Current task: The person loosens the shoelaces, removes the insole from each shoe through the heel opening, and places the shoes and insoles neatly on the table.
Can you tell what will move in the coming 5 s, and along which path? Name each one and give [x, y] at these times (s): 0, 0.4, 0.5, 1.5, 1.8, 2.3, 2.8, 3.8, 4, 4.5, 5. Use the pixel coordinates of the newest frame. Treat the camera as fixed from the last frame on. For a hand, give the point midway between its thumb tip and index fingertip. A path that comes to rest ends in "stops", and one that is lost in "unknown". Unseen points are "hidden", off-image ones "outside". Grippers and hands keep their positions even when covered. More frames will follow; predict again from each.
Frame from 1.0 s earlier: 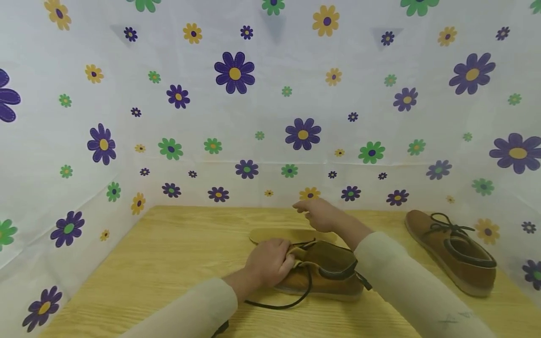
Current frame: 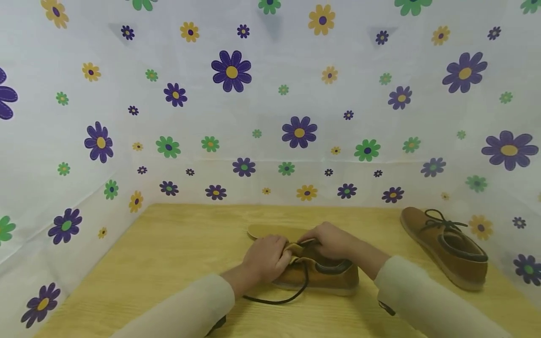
tan insole: [286, 233] [286, 233] [286, 233] [272, 236] [269, 237] [254, 238] [239, 245] [228, 242] [223, 242] [208, 242] [191, 241]
brown shoe with loose laces: [308, 268] [306, 268] [306, 269] [310, 276] [314, 277] [323, 280] [325, 280] [328, 269] [330, 268] [339, 262] [356, 255]
left hand: [279, 244] [284, 234] [285, 225] unknown
right hand: [295, 241] [294, 241] [295, 241] [302, 249] [305, 251] [317, 252] [315, 253] [323, 246] [326, 244] [338, 241] [353, 237]

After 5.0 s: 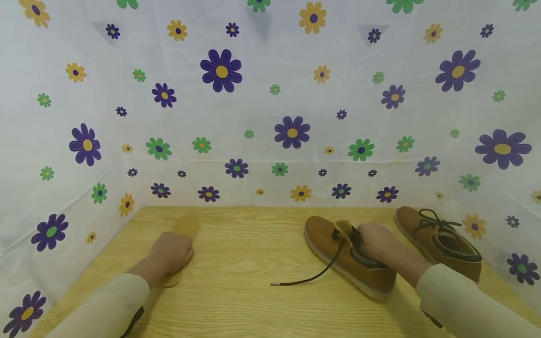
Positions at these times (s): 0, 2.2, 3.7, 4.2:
tan insole: [179, 246] [142, 236] stops
brown shoe with loose laces: [350, 256] hidden [396, 241] [396, 241]
left hand: [184, 245] [152, 240] stops

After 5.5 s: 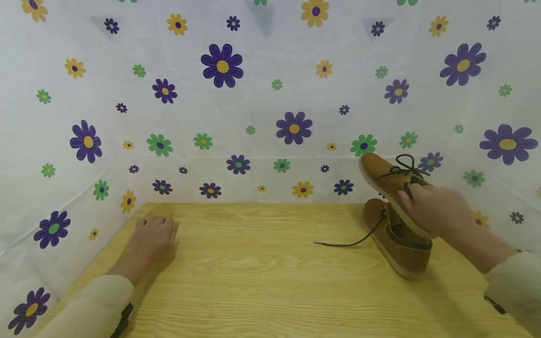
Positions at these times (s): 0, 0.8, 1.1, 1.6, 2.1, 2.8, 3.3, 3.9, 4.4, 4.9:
brown shoe with tied laces: [402, 191] [340, 216] [325, 228] [309, 238] [297, 255] [298, 255] [298, 253] [298, 255] stops
left hand: [172, 220] [207, 220] [219, 219] [241, 223] [255, 229] [267, 233] stops
right hand: [394, 199] [332, 223] [317, 231] [299, 241] [285, 237] [334, 242] [305, 241] [309, 243] [314, 247] [314, 245]

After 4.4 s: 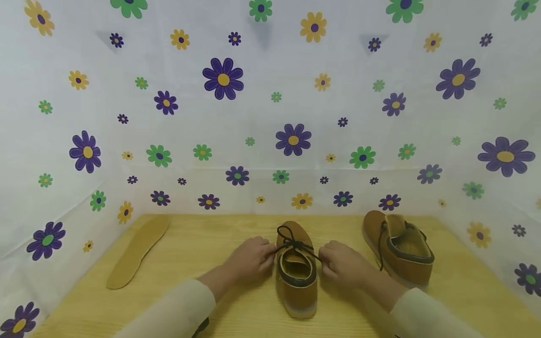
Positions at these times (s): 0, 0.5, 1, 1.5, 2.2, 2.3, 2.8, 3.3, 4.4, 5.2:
right hand: [314, 259] [314, 257] [314, 257] [313, 260] [316, 265] [317, 266] [320, 268] [322, 269] [300, 247] [304, 248]

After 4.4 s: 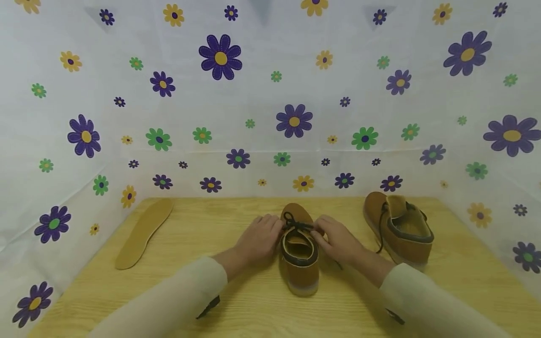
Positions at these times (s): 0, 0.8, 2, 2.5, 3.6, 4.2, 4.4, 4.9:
left hand: [273, 226] [274, 226] [272, 229] [269, 232] [268, 234] [267, 235] stops
right hand: [301, 230] [305, 231] [307, 233] [309, 233] [314, 236] stops

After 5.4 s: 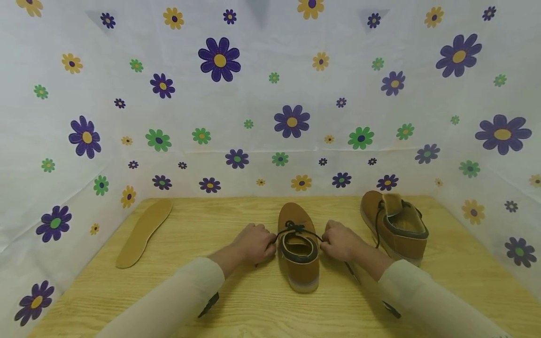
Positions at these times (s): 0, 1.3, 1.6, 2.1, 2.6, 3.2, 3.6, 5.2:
left hand: [263, 240] [274, 224] [272, 226] [270, 227] [269, 226] [265, 226] [267, 226] [278, 218]
right hand: [316, 241] [299, 227] [301, 227] [307, 228] [308, 230] [312, 232] [315, 232] unknown

